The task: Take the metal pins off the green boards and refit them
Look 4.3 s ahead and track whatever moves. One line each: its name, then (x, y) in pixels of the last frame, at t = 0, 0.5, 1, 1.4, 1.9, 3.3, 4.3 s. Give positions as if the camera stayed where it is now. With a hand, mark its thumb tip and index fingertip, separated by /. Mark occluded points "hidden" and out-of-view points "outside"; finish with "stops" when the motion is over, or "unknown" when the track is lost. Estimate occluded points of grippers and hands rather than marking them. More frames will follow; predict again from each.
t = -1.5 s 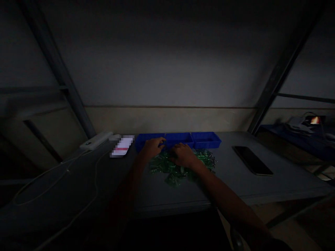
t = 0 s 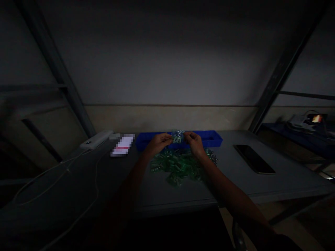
right hand: (185, 133)/(184, 137) (175, 142)/(177, 133) (178, 139)/(178, 132) (177, 141)/(177, 130) (177, 141)/(176, 131) stops

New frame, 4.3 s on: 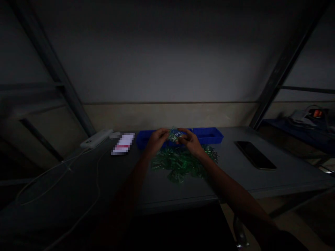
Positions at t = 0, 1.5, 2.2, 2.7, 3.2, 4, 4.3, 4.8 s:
left hand: (171, 133)/(170, 132) (171, 135)/(171, 133) (171, 134)/(171, 133) (172, 134)/(171, 134) (171, 130)/(171, 129) (175, 141)/(176, 141) (176, 139)/(176, 140) (176, 139)/(177, 138)

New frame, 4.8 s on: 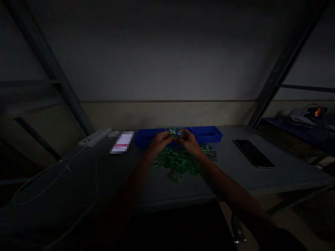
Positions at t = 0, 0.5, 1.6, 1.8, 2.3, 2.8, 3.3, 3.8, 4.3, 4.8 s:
small green bag of metal pins: (176, 132) (177, 133) (168, 137) (162, 135) (149, 132) (149, 128) (150, 135) hidden hidden hidden
small green bag of metal pins: hidden hidden hidden hidden hidden hidden hidden hidden (159, 157) (175, 135)
left hand: (175, 137)/(176, 136) (176, 140)/(177, 135) (169, 131)/(171, 133) (163, 131)/(162, 130) (146, 126)/(144, 127) (148, 129)/(147, 124) (149, 130)/(148, 126) (151, 129)/(153, 130) (153, 129)/(155, 129) (165, 131)/(167, 134)
right hand: (176, 139)/(177, 132) (175, 140)/(177, 132) (178, 140)/(170, 136) (176, 140)/(170, 136) (173, 142)/(170, 140) (172, 144)/(168, 142) (169, 149)/(166, 146) (157, 175)/(152, 159) (160, 157)/(160, 159) (181, 133)/(180, 136)

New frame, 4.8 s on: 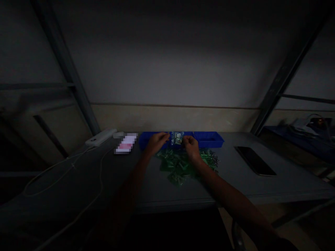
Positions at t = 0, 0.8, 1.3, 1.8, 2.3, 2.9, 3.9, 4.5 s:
right hand: (183, 137)/(183, 140) (179, 141)/(180, 138) (178, 142)/(179, 137) (176, 143)/(177, 143) (180, 139)/(180, 140) (181, 141)/(180, 141) (177, 139)/(178, 142) (178, 142)/(179, 144)

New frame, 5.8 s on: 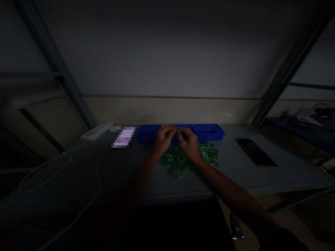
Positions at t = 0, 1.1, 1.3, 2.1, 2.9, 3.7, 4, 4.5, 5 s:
left hand: (175, 129)/(177, 131) (173, 127)/(175, 129) (174, 128)/(175, 130) (174, 129)/(174, 129) (175, 128)/(173, 127) (171, 130)/(168, 136) (168, 128)/(166, 132) (171, 129)/(169, 132) (173, 134)/(171, 135)

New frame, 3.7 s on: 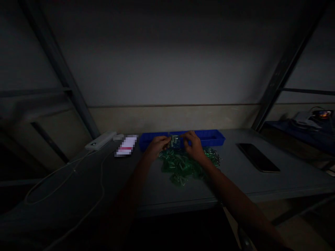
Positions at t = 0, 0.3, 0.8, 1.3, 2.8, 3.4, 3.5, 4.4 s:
small green bag of metal pins: (175, 142) (172, 138) (175, 138) (177, 140) hidden (150, 141) (150, 141) hidden
left hand: (173, 138)/(170, 144) (170, 136)/(168, 139) (172, 137)/(171, 140) (174, 141)/(172, 142) (165, 139)/(165, 140) (164, 157)/(165, 151) (161, 156)/(163, 150) (164, 137)/(165, 132)
right hand: (185, 140)/(179, 139) (179, 140)/(178, 142) (181, 140)/(180, 140) (181, 138)/(183, 140) (174, 150)/(174, 151) (173, 152)/(173, 153) (173, 153)/(173, 154) (174, 143)/(176, 145)

